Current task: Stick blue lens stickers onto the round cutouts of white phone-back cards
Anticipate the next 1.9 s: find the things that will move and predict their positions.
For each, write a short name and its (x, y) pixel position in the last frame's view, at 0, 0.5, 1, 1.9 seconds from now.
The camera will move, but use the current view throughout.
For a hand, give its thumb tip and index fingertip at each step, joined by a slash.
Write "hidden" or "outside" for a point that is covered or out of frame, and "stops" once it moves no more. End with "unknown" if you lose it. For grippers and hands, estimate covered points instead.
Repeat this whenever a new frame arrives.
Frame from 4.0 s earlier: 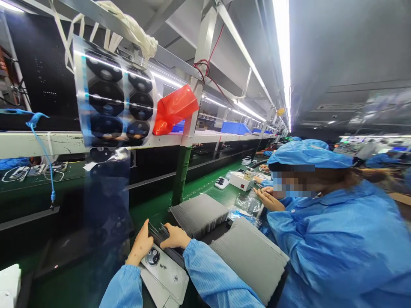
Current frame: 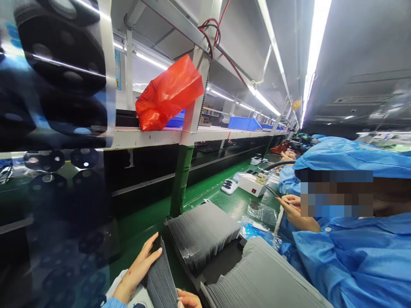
stack of white phone-back cards: (162, 278) (164, 289) (164, 290) (153, 286)
left hand: (160, 246)/(159, 232) (155, 238)/(169, 251) (161, 246)/(164, 258) (123, 238)/(128, 230)

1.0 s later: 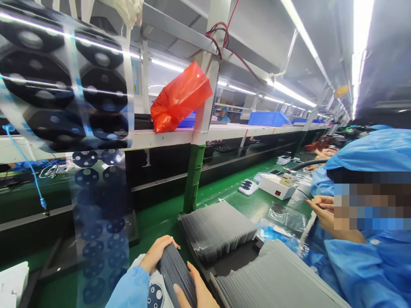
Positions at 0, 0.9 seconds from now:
stack of white phone-back cards: (177, 274) (167, 269)
left hand: (174, 236)/(176, 247) (142, 225)/(146, 219)
right hand: (172, 288)/(184, 261) (164, 280)/(173, 246)

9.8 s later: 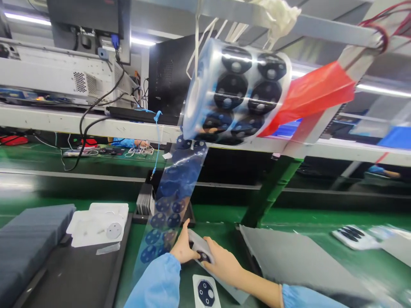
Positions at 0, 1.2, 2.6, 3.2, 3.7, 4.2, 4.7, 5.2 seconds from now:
white phone-back card with blue lens sticker: (207, 295) (209, 307) hidden hidden hidden hidden hidden hidden
left hand: (201, 259)/(189, 219) (202, 269)/(204, 238) (200, 271)/(205, 247) (196, 268)/(205, 248) (207, 276)/(207, 251) (207, 280)/(210, 249) (211, 283)/(208, 258) (211, 284)/(209, 258)
right hand: (208, 263)/(203, 244) outside/(207, 283) unknown

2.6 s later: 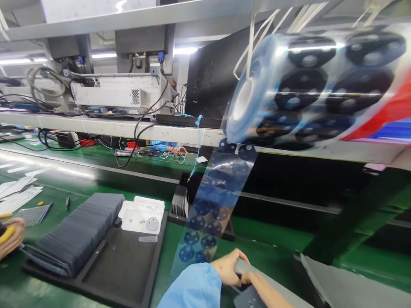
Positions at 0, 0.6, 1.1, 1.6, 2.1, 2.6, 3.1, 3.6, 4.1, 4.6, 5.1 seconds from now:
second stack of white phone-back cards: (263, 284) (271, 289) (262, 287) (271, 298) (270, 299) (262, 294) (270, 300) (280, 306) (273, 307) (271, 303) (274, 302)
left hand: (240, 289)/(247, 265) (235, 284)/(247, 265) (250, 298)/(250, 270) (250, 303)/(254, 269) outside/(250, 279) outside/(251, 279) outside/(253, 279) (243, 293)/(254, 279) (239, 300)/(252, 280) (244, 301)/(253, 279) (247, 305)/(252, 280)

